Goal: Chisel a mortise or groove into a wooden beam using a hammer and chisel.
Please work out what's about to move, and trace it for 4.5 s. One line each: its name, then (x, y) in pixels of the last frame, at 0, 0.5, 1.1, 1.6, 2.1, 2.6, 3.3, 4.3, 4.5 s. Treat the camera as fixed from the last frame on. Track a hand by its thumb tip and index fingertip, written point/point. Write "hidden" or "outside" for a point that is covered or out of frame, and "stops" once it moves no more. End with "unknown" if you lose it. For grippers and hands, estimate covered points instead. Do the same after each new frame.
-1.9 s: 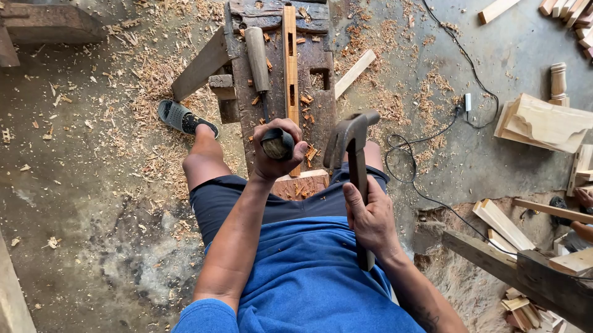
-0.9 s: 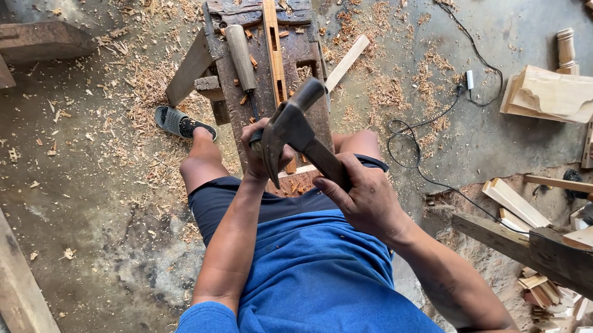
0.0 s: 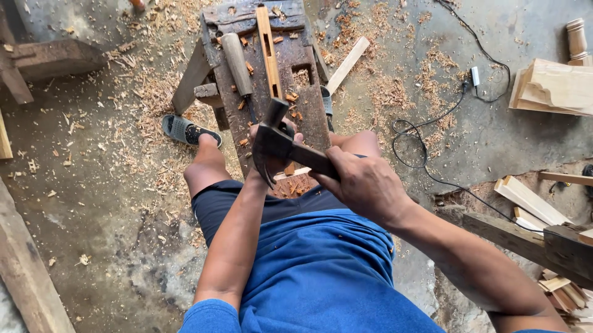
claw hammer: (304, 156) (304, 156) (298, 154) (295, 152) (301, 162) (305, 167) (307, 150) (350, 183) (367, 189)
wide chisel with black handle: (283, 131) (249, 132) (241, 132) (251, 134) (280, 128) hidden hidden (240, 92) (317, 115)
left hand: (301, 134)/(294, 127) (248, 121)/(269, 121) (261, 136)/(263, 123) (292, 129)/(285, 127) (296, 130)/(289, 128) (295, 123)/(287, 116) (298, 130)/(289, 120) (256, 78)/(251, 82) (340, 134)/(332, 111)
right hand: (315, 177)/(331, 165) (314, 177)/(330, 163) (310, 178)/(328, 164) (312, 172)/(330, 160) (313, 183)/(331, 170) (319, 189)/(337, 174) (314, 171)/(328, 159) (343, 188)/(339, 193) (365, 176)/(358, 190)

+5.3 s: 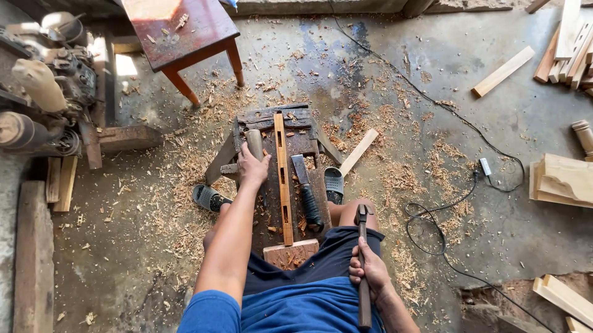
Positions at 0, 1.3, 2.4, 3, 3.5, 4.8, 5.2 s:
claw hammer: (363, 257) (356, 253) (354, 244) (355, 243) (356, 255) (324, 310) (326, 299)
narrow chisel with wooden handle: (256, 150) (279, 245) (276, 164) (273, 186) (279, 289) (297, 310) (297, 297)
left hand: (265, 157)/(242, 143) (299, 228)/(284, 218) (291, 157)/(277, 154) (299, 188)/(285, 175) (307, 278)/(286, 252) (301, 269)/(307, 260) (298, 270)/(306, 262)
right hand: (363, 239)/(355, 252) (353, 234)/(349, 249) (352, 228)/(347, 242) (353, 227)/(348, 241) (351, 239)/(349, 254) (348, 318)/(342, 309) (331, 308)/(338, 292)

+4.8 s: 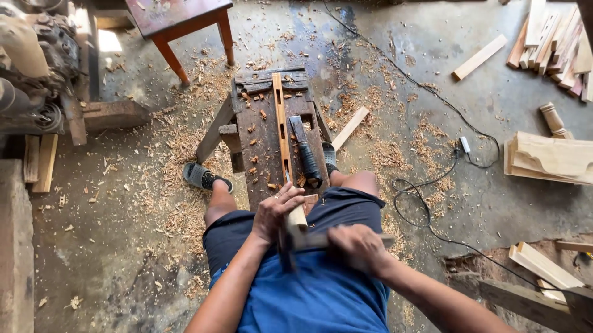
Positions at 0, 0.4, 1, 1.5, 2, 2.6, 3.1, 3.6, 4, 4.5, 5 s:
claw hammer: (320, 240) (322, 230) (335, 243) (313, 247) (313, 234) (349, 209) (346, 202) (327, 161) (361, 197) (366, 206) (362, 205)
narrow chisel with wooden handle: (296, 212) (291, 199) (283, 214) (285, 212) (288, 210) (286, 156) (287, 150) (288, 160) (309, 149) (268, 116) (274, 126)
left hand: (297, 205)/(303, 196) (294, 207)/(301, 198) (288, 210)/(294, 200) (291, 207)/(294, 197) (289, 206)/(294, 196) (304, 164)/(295, 146) (302, 157)/(290, 142) (308, 157)/(295, 142) (326, 150)/(316, 141) (277, 107)/(272, 114) (293, 118)/(282, 119)
right hand: (343, 247)/(337, 237) (327, 238)/(333, 222) (330, 257)/(339, 239) (321, 249)/(321, 241) (306, 238)/(317, 232) (343, 218)/(353, 225) (338, 210)/(348, 215) (323, 169)/(331, 162) (358, 183)/(355, 199) (368, 181)/(361, 198) (364, 182)/(357, 198)

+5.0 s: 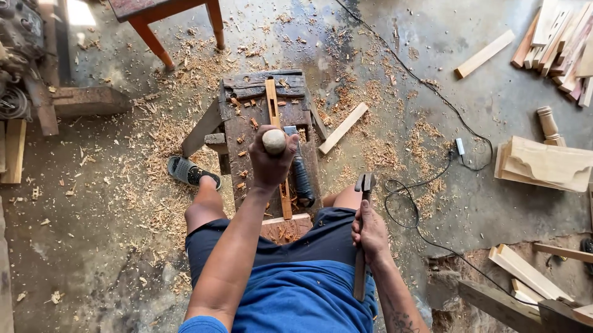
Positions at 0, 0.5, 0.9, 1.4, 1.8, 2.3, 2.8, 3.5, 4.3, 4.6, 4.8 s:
claw hammer: (362, 227) (358, 224) (351, 219) (353, 194) (315, 181) (347, 199) (349, 215) (343, 214) (323, 212) (322, 208) (326, 211)
narrow chisel with wooden handle: (274, 143) (282, 149) (289, 153) (292, 151) (283, 161) (261, 116) (251, 114) (269, 116) (267, 107) (251, 172) (254, 193)
slim wooden beam with mortises: (278, 151) (278, 151) (278, 151) (278, 151) (278, 151) (278, 151) (278, 151) (278, 151) (263, 149) (270, 148) (270, 148)
left hand: (296, 136)/(284, 135) (305, 144)/(291, 139) (312, 148)/(297, 143) (309, 146)/(297, 141) (306, 152)/(294, 145) (275, 107)/(263, 106) (265, 102)/(259, 106) (284, 113)/(274, 110) (289, 103)/(279, 102) (272, 171)/(267, 165) (270, 195)/(269, 184)
right hand: (366, 202)/(357, 217) (359, 203)/(350, 218) (348, 205)/(335, 214) (343, 201)/(340, 190) (308, 190)/(326, 187) (347, 189)/(337, 202) (350, 191)/(343, 208) (345, 194)/(337, 210) (311, 196)/(315, 209) (309, 193)/(313, 207) (314, 194)/(318, 208)

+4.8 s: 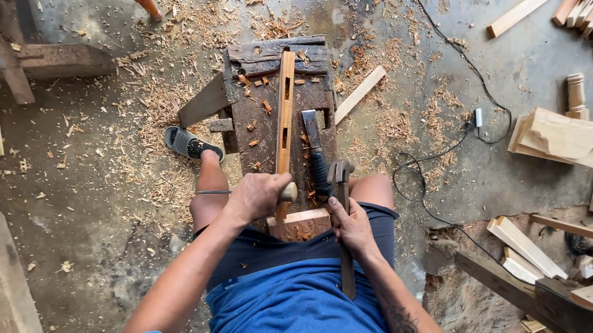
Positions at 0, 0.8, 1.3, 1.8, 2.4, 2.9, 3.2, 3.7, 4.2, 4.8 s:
claw hammer: (344, 217) (349, 230) (349, 231) (346, 231) (351, 228) (351, 226) (344, 222) (361, 157) (332, 152) (342, 169)
narrow chisel with wooden handle: (266, 192) (275, 185) (260, 166) (285, 177) (260, 143) (275, 119) (280, 131) (296, 133) (295, 142) (320, 137)
left hand: (282, 195)/(282, 184) (281, 190)/(282, 181) (286, 181)/(260, 168) (298, 191)/(280, 175) (269, 123)/(254, 107) (291, 119)/(278, 109) (307, 140)/(285, 115) (317, 136)/(303, 121) (316, 136)/(305, 115) (333, 130)/(330, 125)
right hand: (332, 198)/(334, 211) (340, 208)/(337, 215) (346, 207)/(340, 215) (343, 206)/(342, 217) (347, 205)/(346, 215) (344, 204)/(345, 214) (333, 205)/(335, 217) (348, 164)/(349, 152) (317, 156)/(336, 155) (332, 159)/(332, 173)

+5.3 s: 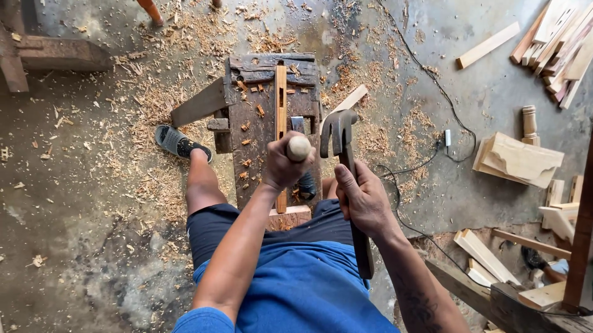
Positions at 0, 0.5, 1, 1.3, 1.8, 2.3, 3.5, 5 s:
claw hammer: (348, 174) (350, 172) (343, 163) (340, 170) (337, 153) (327, 129) (356, 214) (330, 230)
narrow chisel with wooden handle: (297, 150) (302, 140) (303, 167) (280, 122) (296, 130) (282, 126) (292, 176) (286, 223)
left hand: (315, 149)/(309, 143) (316, 144)/(310, 134) (319, 173)/(316, 162) (292, 125)/(285, 121) (311, 132)/(305, 126) (295, 125)/(289, 128) (313, 175)/(306, 173) (304, 215)/(300, 214)
right hand: (340, 167)/(336, 177) (338, 168)/(337, 168) (330, 161)/(337, 163) (328, 165)/(328, 172) (323, 151)/(325, 147) (313, 130)/(327, 133) (347, 208)/(339, 209) (320, 212)/(319, 221)

